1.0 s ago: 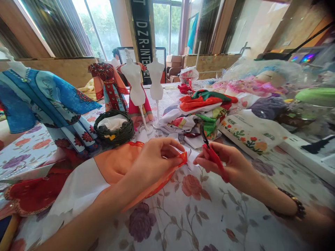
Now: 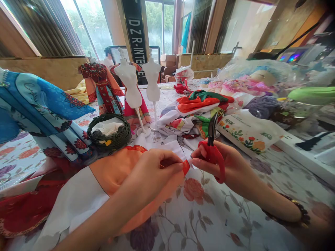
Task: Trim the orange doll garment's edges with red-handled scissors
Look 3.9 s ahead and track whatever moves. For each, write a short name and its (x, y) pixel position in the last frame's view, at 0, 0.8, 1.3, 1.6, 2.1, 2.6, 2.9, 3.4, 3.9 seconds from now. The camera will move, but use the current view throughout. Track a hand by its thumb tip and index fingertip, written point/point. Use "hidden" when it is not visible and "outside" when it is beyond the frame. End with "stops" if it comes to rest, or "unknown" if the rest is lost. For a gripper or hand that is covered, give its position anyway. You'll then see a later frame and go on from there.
red-handled scissors: (211, 149) (206, 174) stops
orange and white doll garment: (118, 178) (116, 181) (115, 182) (115, 182) (114, 182) stops
left hand: (184, 165)/(188, 172) (167, 153)/(168, 151) (171, 157)/(174, 153) (174, 157)/(181, 160) (178, 159)/(181, 153) stops
right hand: (192, 161)/(205, 162) (196, 181)/(211, 185) (199, 180)/(208, 196) (199, 180)/(209, 195) (199, 178)/(203, 196) (199, 179)/(204, 200) (199, 177)/(200, 199) (198, 178)/(199, 201) (197, 179)/(206, 203)

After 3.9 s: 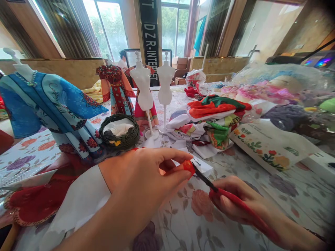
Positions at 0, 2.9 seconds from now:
red-handled scissors: (220, 192) (222, 199)
right hand: (212, 195)/(220, 222) (218, 206)/(225, 225)

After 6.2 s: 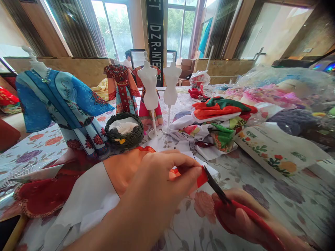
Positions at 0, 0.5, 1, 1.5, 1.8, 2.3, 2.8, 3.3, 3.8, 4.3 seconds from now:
red-handled scissors: hidden (229, 204) (226, 203) (223, 208) (226, 206) (233, 208) (234, 211) (236, 213) (234, 212) (232, 211)
left hand: (197, 168)/(207, 176) (197, 170)/(204, 177) (198, 170)/(205, 176) (198, 173)/(206, 177) (198, 173)/(203, 181) (198, 174)/(207, 182) (198, 176)/(207, 186) (203, 177)/(212, 189) stops

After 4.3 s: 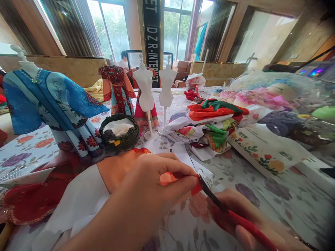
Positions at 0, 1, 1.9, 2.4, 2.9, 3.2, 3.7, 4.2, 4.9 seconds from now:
red-handled scissors: (225, 210) (226, 212) (225, 212) (222, 208) (223, 211) (222, 210) (223, 211) (224, 211) (232, 190)
orange and white doll garment: (118, 181) (117, 182) (117, 183) (117, 183) (117, 186) (116, 187) stops
left hand: (195, 178)/(203, 189) (193, 180)/(204, 192) (192, 177)/(201, 191) (193, 175)/(197, 187) (193, 176)/(197, 188) (193, 176)/(197, 186) (195, 175)/(199, 183) (196, 174)/(200, 183) (189, 171)/(191, 177)
right hand: (231, 230)/(210, 221) (225, 230)/(207, 219) (221, 225)/(208, 222) (224, 221)/(207, 222) (224, 215)/(210, 224) (225, 218)/(213, 228) (229, 220)/(214, 229) (226, 219)/(215, 228) (236, 190)/(232, 219)

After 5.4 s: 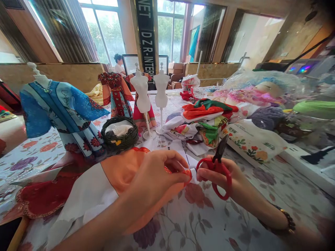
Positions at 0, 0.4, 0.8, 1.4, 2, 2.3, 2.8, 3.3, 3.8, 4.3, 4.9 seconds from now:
red-handled scissors: (216, 166) (206, 172) (210, 168) (219, 167) (210, 167) (205, 173) (215, 168) (220, 171) (211, 172) (204, 182) (204, 185)
left hand: (190, 176)/(190, 171) (200, 198)/(199, 194) (201, 205)/(202, 205) (198, 199)/(191, 198) (178, 165)/(178, 174) (176, 157)/(178, 163) (176, 162)/(191, 166) (186, 174)/(192, 168) (178, 165)/(183, 157) (175, 163)/(181, 152) (175, 164)/(184, 154)
right hand: (197, 169)/(202, 177) (190, 177)/(201, 189) (190, 180)/(205, 180) (195, 174)/(205, 175) (191, 173)/(197, 174) (188, 184)/(200, 179) (193, 173)/(197, 170) (195, 173)/(207, 174) (194, 175)/(207, 184) (195, 186)/(206, 198) (197, 190)/(208, 199)

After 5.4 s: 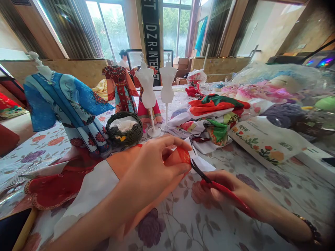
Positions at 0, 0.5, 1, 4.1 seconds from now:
orange and white doll garment: (126, 183) (125, 183) (126, 183) (127, 174)
left hand: (187, 165)/(191, 153) (190, 163)/(191, 153) (190, 162)/(191, 154) (197, 168)/(195, 150)
right hand: (205, 187)/(208, 201) (202, 185)/(205, 198) (202, 187)/(205, 198) (211, 187)/(217, 209)

